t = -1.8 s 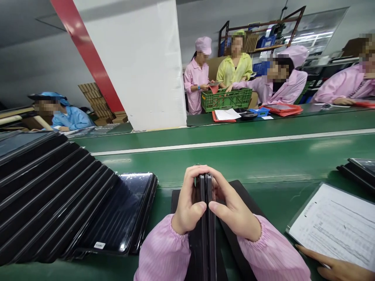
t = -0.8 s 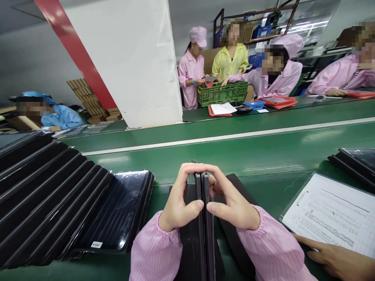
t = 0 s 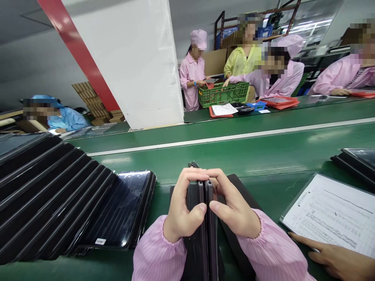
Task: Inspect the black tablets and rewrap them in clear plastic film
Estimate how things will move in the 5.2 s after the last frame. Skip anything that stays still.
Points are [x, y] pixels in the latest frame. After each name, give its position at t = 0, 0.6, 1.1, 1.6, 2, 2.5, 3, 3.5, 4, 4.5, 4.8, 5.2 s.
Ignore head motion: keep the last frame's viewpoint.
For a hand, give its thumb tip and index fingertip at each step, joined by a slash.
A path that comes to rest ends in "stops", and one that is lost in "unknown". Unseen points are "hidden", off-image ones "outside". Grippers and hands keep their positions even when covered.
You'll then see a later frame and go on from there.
black tablet in clear film: [202, 225] [202, 225] [210, 224] [194, 201] [198, 199] [198, 195] [200, 196] [203, 203] [204, 207] [205, 201] [207, 200] [205, 208]
black tablet in clear film: [212, 225] [213, 225] [224, 226] [204, 198] [209, 196] [212, 193] [215, 194] [217, 203] [218, 206] [221, 200] [222, 198] [218, 208]
right hand: [206, 200]/[201, 182] [207, 200]/[200, 185] [207, 215]/[207, 187] [211, 245]/[188, 184] [217, 237]/[189, 193] [218, 233]/[193, 190] [222, 238]/[196, 186] [226, 254]/[199, 208] [228, 257]/[206, 222] [231, 252]/[201, 193] [233, 250]/[201, 192] [231, 265]/[199, 207]

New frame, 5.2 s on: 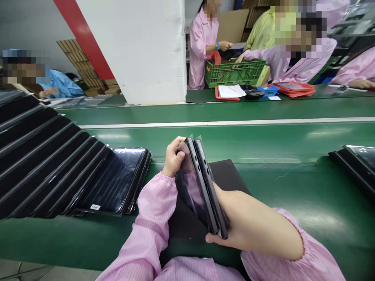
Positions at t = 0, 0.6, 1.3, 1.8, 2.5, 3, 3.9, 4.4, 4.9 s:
black tablet in clear film: [197, 188] [195, 203] [198, 208] [198, 209] [198, 209] [199, 208] [202, 212] [202, 196] [196, 189]
black tablet in clear film: [211, 189] [207, 205] [210, 210] [212, 212] [211, 211] [211, 210] [218, 215] [224, 201] [223, 193]
left hand: [182, 155]/[188, 147] [182, 161]/[186, 163] [187, 165]/[190, 165] [185, 168]/[192, 164] [185, 161]/[193, 163] [185, 162]/[193, 163] [193, 171]/[199, 168] [178, 160]/[177, 157] [172, 137]/[182, 144]
right hand: [215, 237]/[192, 187] [220, 240]/[186, 191] [225, 241]/[189, 197] [225, 241]/[189, 192] outside/[186, 193] [208, 278]/[193, 182] [206, 235]/[194, 181] [215, 209]/[203, 178] [208, 207]/[198, 177]

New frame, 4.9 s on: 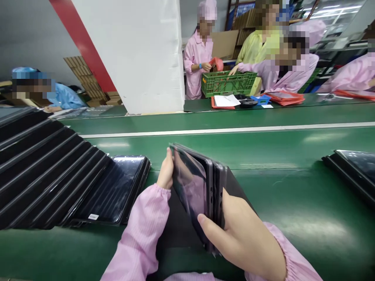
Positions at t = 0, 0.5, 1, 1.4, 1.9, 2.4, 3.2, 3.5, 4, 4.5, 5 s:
black tablet in clear film: [192, 195] [178, 194] [181, 196] [183, 196] [186, 195] [186, 196] [180, 203] [180, 206] [182, 209] [184, 207] [185, 206]
black tablet in clear film: [218, 199] [189, 191] [190, 194] [195, 193] [199, 193] [198, 195] [191, 206] [193, 209] [196, 210] [200, 208] [203, 206]
left hand: [169, 145]/[179, 152] [170, 146]/[176, 159] [170, 150]/[175, 161] [173, 151]/[174, 161] [176, 152]/[173, 162] [175, 150]/[172, 162] [169, 153]/[176, 160] [169, 155]/[177, 161] [171, 156]/[178, 163] [175, 157]/[173, 164] [177, 157]/[173, 164]
right hand: [203, 212]/[193, 184] [184, 232]/[181, 222] [195, 245]/[191, 225] [203, 240]/[202, 233] [208, 245]/[206, 233] [208, 245]/[207, 238] outside/[200, 243] [198, 267]/[201, 239] [196, 228]/[202, 231] [204, 228]/[206, 230] [206, 227]/[208, 230]

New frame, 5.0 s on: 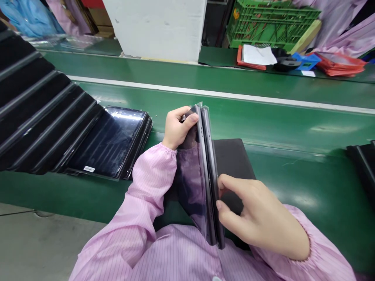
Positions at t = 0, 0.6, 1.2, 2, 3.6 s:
black tablet in clear film: [199, 176] [198, 175] [198, 175] [198, 173] [275, 128]
black tablet in clear film: [213, 177] [213, 177] [212, 177] [213, 175] [213, 188]
left hand: [198, 114]/[186, 125] [198, 114]/[185, 126] [197, 113]/[185, 126] [198, 113]/[185, 125] [215, 140]/[197, 109]
right hand: [221, 202]/[223, 205] [217, 188]/[229, 200] [217, 194]/[226, 205] [225, 198]/[224, 204] [317, 127]/[305, 128]

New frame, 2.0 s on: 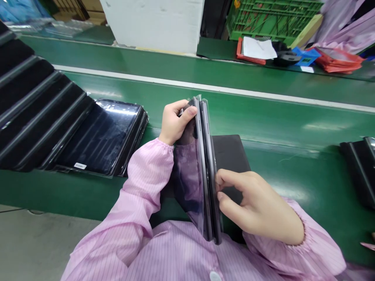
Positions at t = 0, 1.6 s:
black tablet in clear film: [196, 170] [276, 123]
black tablet in clear film: [211, 172] [210, 185]
left hand: [196, 106]/[182, 120] [213, 136]/[195, 102]
right hand: [222, 195]/[221, 201] [322, 121]/[307, 123]

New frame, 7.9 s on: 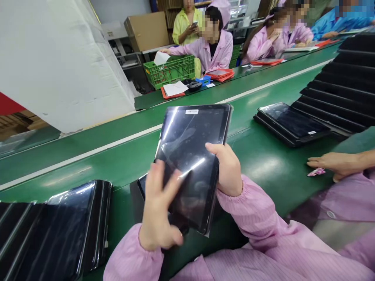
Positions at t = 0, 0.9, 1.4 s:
black tablet in clear film: [190, 162] [162, 156] [159, 153]
left hand: [185, 211]/[175, 172] [147, 165]/[151, 170] [141, 168]/[142, 177]
right hand: [205, 142]/[198, 148] [184, 176]/[170, 139] [184, 180]/[170, 146]

